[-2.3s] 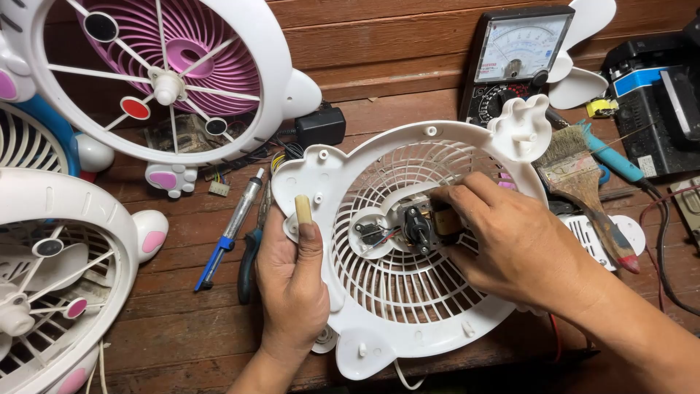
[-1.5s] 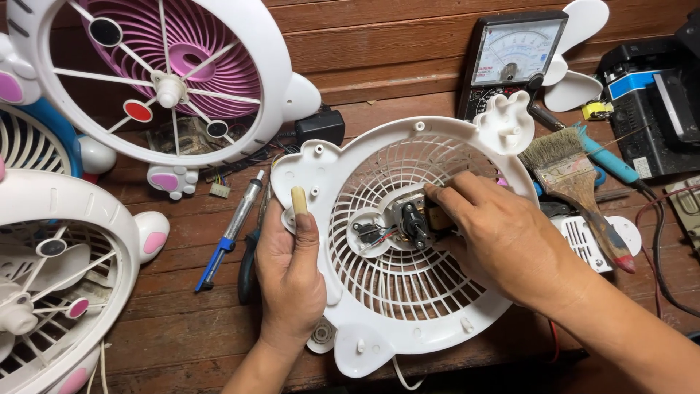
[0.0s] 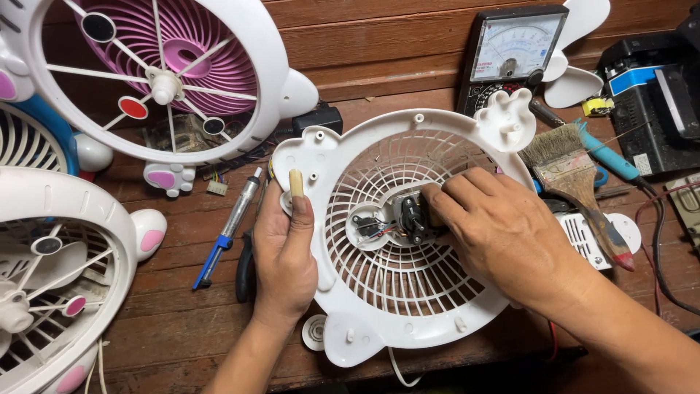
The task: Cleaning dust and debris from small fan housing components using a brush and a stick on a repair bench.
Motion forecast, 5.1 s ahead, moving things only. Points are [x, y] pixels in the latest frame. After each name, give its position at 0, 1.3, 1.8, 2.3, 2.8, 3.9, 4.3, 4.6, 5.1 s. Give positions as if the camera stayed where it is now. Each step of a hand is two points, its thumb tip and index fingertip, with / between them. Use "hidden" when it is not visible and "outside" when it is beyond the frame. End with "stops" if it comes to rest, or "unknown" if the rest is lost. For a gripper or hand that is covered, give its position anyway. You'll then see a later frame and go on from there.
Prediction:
white fan rear housing with motor: [405, 224] [407, 229] [415, 173] [377, 176] [371, 209] [403, 242] [419, 263] [427, 265] [422, 258]
wooden paintbrush with red tip: [571, 182] [571, 182] [571, 182] [571, 182] [577, 182] [571, 175] [434, 256] [447, 251] [453, 239]
left hand: [300, 194]/[309, 160] [299, 199]/[294, 162] [260, 274]/[266, 176] [320, 233]/[342, 205] [281, 236]/[319, 209] [323, 248]/[356, 227] [336, 256]/[374, 239] [347, 256]/[386, 246] [341, 259]/[376, 237]
right hand: [455, 215]/[434, 199] [509, 172]/[521, 200] [519, 212]/[508, 194] [517, 226]/[467, 219] [564, 210]/[608, 208] [645, 199]/[609, 151] [454, 272]/[435, 249] [472, 256]/[467, 234] [479, 234]/[486, 206]

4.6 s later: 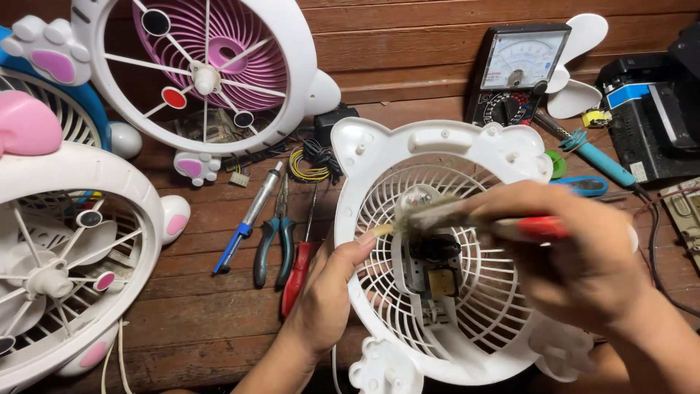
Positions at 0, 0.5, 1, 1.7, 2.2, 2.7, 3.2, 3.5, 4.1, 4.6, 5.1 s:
white fan rear housing with motor: [440, 250] [435, 244] [427, 236] [431, 232] [436, 235] [435, 238] [421, 230] [417, 218] [408, 208] stops
wooden paintbrush with red tip: [470, 216] [473, 209] [455, 199] [453, 201] [443, 198] [425, 211] [485, 166] [578, 128] [591, 137] [568, 149] [557, 150]
left hand: [366, 239]/[401, 234] [360, 241]/[391, 226] [351, 236]/[383, 223] [350, 239]/[386, 221] [364, 241]/[393, 227] [363, 239]/[396, 229] [337, 234]/[371, 218] [335, 222]/[374, 209] [329, 208]/[359, 192] [326, 205]/[357, 199] [327, 204]/[361, 191]
right hand: [485, 236]/[481, 213] [491, 218]/[499, 190] [482, 213]/[479, 186] [473, 217]/[468, 196] [464, 261]/[446, 233] [461, 280]/[440, 261] [509, 263]/[474, 207] [635, 134]/[636, 116] [662, 114]/[671, 116] [616, 129]/[632, 131] [592, 135]/[597, 137]

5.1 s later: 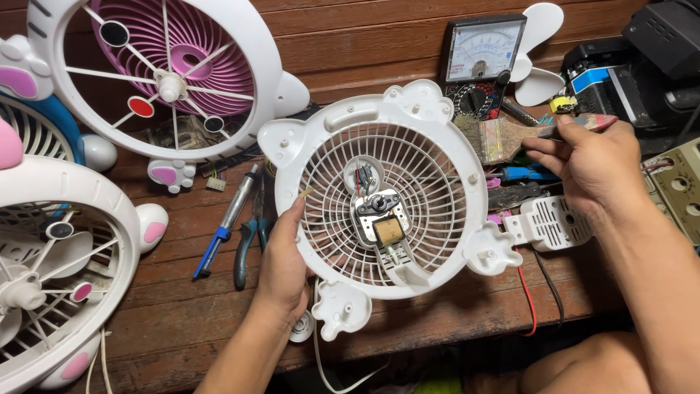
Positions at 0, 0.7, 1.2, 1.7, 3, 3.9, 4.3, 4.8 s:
white fan rear housing with motor: [381, 201] [382, 201] [382, 202] [381, 200] [396, 201] [378, 203] [386, 173] [391, 84]
wooden paintbrush with red tip: [523, 136] [509, 141] stops
white slotted motor cover: [552, 222] [552, 222] [552, 222] [551, 220] [593, 191] [550, 208] [552, 211] [539, 210]
left hand: [297, 201]/[333, 187] [299, 198]/[313, 183] [290, 195]/[294, 187] [273, 201]/[266, 192] [472, 366]/[463, 342] [328, 227]/[323, 206] [299, 211]/[318, 194] [319, 122]/[331, 118]
right hand: [558, 120]/[563, 121] [570, 113]/[617, 97] [549, 158]/[554, 140] [563, 250]/[560, 182] [594, 234]/[607, 164] [545, 248]/[543, 176] [545, 247]/[542, 174] [533, 251]/[529, 180]

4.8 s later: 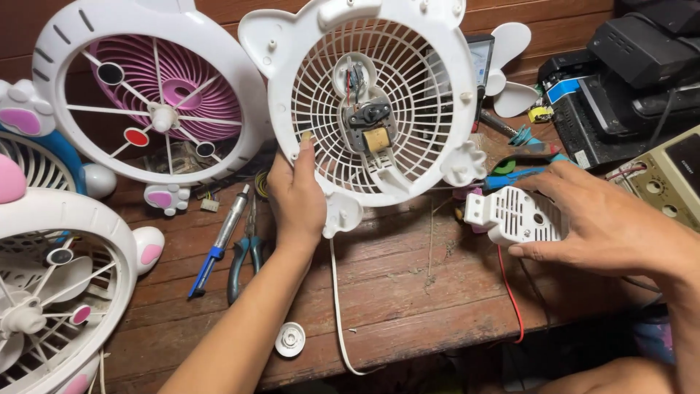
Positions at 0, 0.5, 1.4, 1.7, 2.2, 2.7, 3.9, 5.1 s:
wooden paintbrush with red tip: [498, 151] [498, 151] [498, 151] [498, 151] [498, 151] [490, 151] [572, 199] [459, 238]
white slotted motor cover: [521, 217] [501, 221] [408, 237] [377, 248] [353, 244] [365, 256] [345, 259] [322, 244]
left hand: [304, 143]/[316, 138] [297, 134]/[301, 130] [343, 244]/[337, 198] [355, 259]/[357, 216] [324, 244]/[328, 216] [322, 245]/[347, 221] [299, 235]/[344, 213] [269, 239]/[303, 205]
right hand: [517, 257]/[511, 188] [501, 261]/[492, 190] [416, 273]/[408, 199] [385, 295]/[388, 207] [516, 157]/[519, 145] [505, 166]/[512, 140] [646, 155]/[632, 148] [477, 241]/[509, 222]

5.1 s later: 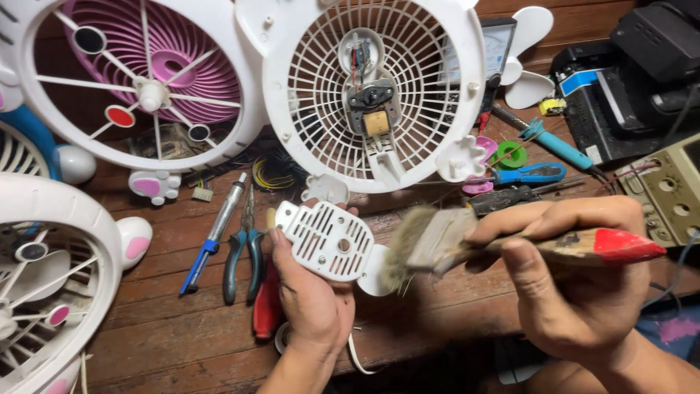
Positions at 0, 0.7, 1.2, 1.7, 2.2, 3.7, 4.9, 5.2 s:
wooden paintbrush with red tip: [492, 243] [467, 264] [468, 237] [445, 266] [457, 242] [476, 237] [436, 292] [445, 254]
white slotted motor cover: [329, 242] [341, 250] [370, 256] [371, 249] [400, 293] [375, 277] [352, 248] [363, 263]
left hand: [271, 237]/[306, 199] [284, 232]/[329, 205] [320, 239]/[339, 199] [324, 245]/[357, 210] [353, 259]/[385, 276] [345, 241]/[378, 228] [305, 236]/[359, 215] [296, 237]/[366, 219]
right hand: [513, 247]/[551, 228] [449, 294]/[448, 253] [504, 246]/[504, 220] [461, 276]/[457, 254] [456, 253]/[460, 230] [456, 240]/[460, 232] [455, 337]/[441, 287] [450, 267]/[447, 245]

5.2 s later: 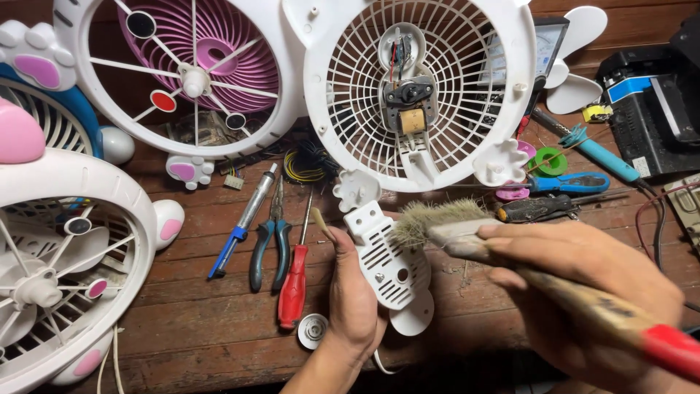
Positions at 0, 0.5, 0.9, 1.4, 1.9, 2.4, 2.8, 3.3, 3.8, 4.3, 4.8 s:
wooden paintbrush with red tip: [509, 260] [514, 284] [520, 283] [535, 234] [519, 260] [478, 287] [480, 274] [485, 303] [484, 274] [510, 247] [581, 203]
white slotted motor cover: [392, 263] [384, 260] [385, 263] [399, 272] [397, 278] [398, 281] [394, 276] [394, 277] [396, 279] [402, 279] [392, 247]
left hand: [326, 231]/[397, 218] [322, 230]/[393, 218] [320, 225]/[392, 220] [338, 230]/[412, 227] [327, 235]/[406, 216] [337, 236]/[405, 209] [341, 239]/[388, 211] [339, 237]/[400, 204] [344, 242]/[411, 218] [362, 238]/[404, 222] [378, 220]/[385, 187]
right hand: [492, 274]/[489, 251] [507, 312]/[499, 279] [518, 307]/[507, 278] [571, 252]/[541, 226] [516, 275]/[515, 249] [459, 309]/[461, 276] [464, 294]/[464, 266] [471, 324]/[476, 292] [466, 291]/[467, 266] [495, 262]/[496, 235] [628, 207]/[618, 186]

